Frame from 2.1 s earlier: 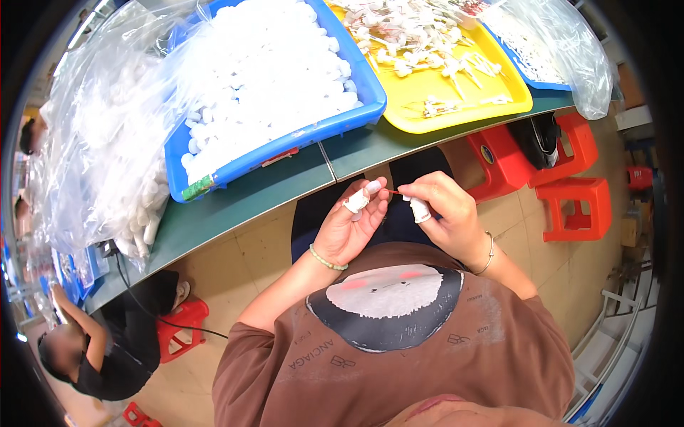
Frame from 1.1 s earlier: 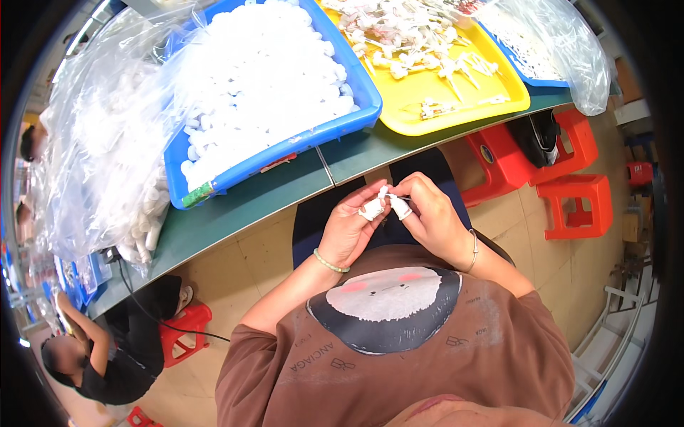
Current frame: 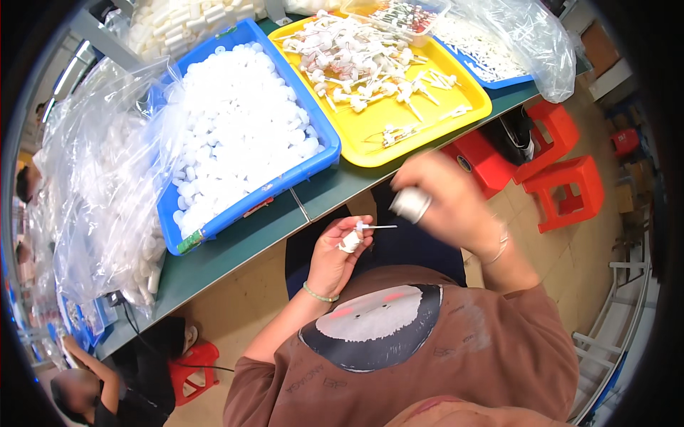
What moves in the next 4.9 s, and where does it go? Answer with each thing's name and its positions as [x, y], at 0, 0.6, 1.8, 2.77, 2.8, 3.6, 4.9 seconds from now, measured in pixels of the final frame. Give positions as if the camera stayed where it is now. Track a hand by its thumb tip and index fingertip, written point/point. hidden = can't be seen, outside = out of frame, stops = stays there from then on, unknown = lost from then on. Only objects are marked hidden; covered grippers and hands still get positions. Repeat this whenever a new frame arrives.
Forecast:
small white plastic cap: [359, 226] [348, 223] [359, 218] [359, 212] [360, 212] [366, 224] hidden
thin red wire component with white sleeve: [377, 226] [366, 225] [376, 221] [372, 215] [372, 216] [358, 226] hidden
left hand: [357, 231]/[359, 220] [342, 228]/[345, 217] [349, 228]/[354, 213] [353, 220]/[356, 208] [354, 220]/[356, 208] [362, 234]/[363, 213] [348, 226]/[357, 209]
right hand: [404, 198]/[409, 185] [444, 86]/[445, 83] [442, 86]/[438, 82] [399, 223]/[385, 214] [399, 223]/[384, 214] [390, 220]/[386, 212] [411, 109]/[412, 98]

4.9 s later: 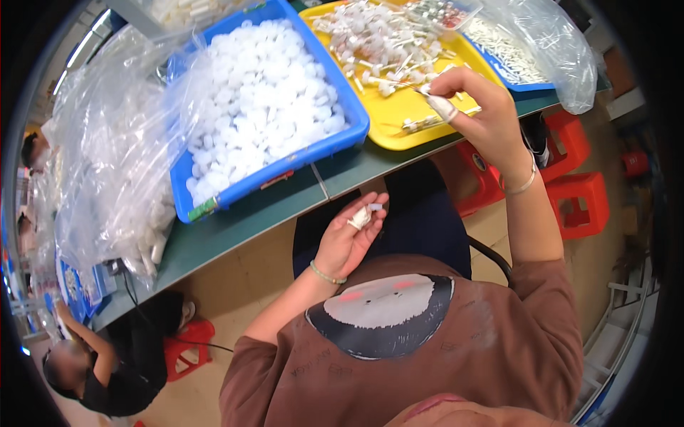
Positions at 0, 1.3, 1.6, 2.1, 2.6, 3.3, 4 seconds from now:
thin red wire component with white sleeve: [422, 93] [385, 203] [385, 205] stops
left hand: [362, 211]/[372, 195] [354, 211]/[359, 203] [358, 213]/[358, 197] [362, 212]/[362, 193] [369, 216]/[371, 197] [373, 220]/[375, 207] [360, 214]/[365, 204]
right hand: [438, 100]/[439, 90] [404, 218]/[399, 202] [404, 219]/[397, 203] [405, 219]/[400, 202] [394, 220]/[393, 205] [388, 226]/[390, 217] [472, 83]/[472, 77]

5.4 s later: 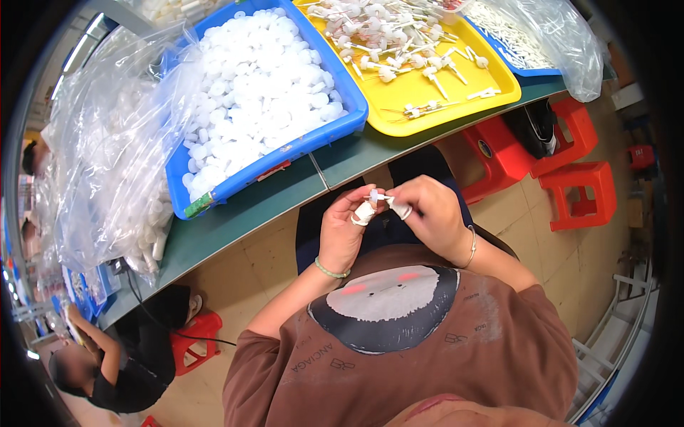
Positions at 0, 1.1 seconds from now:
left hand: [371, 208]/[372, 186] [242, 143]/[238, 123]
right hand: [398, 200]/[402, 194] [494, 44]/[489, 29]

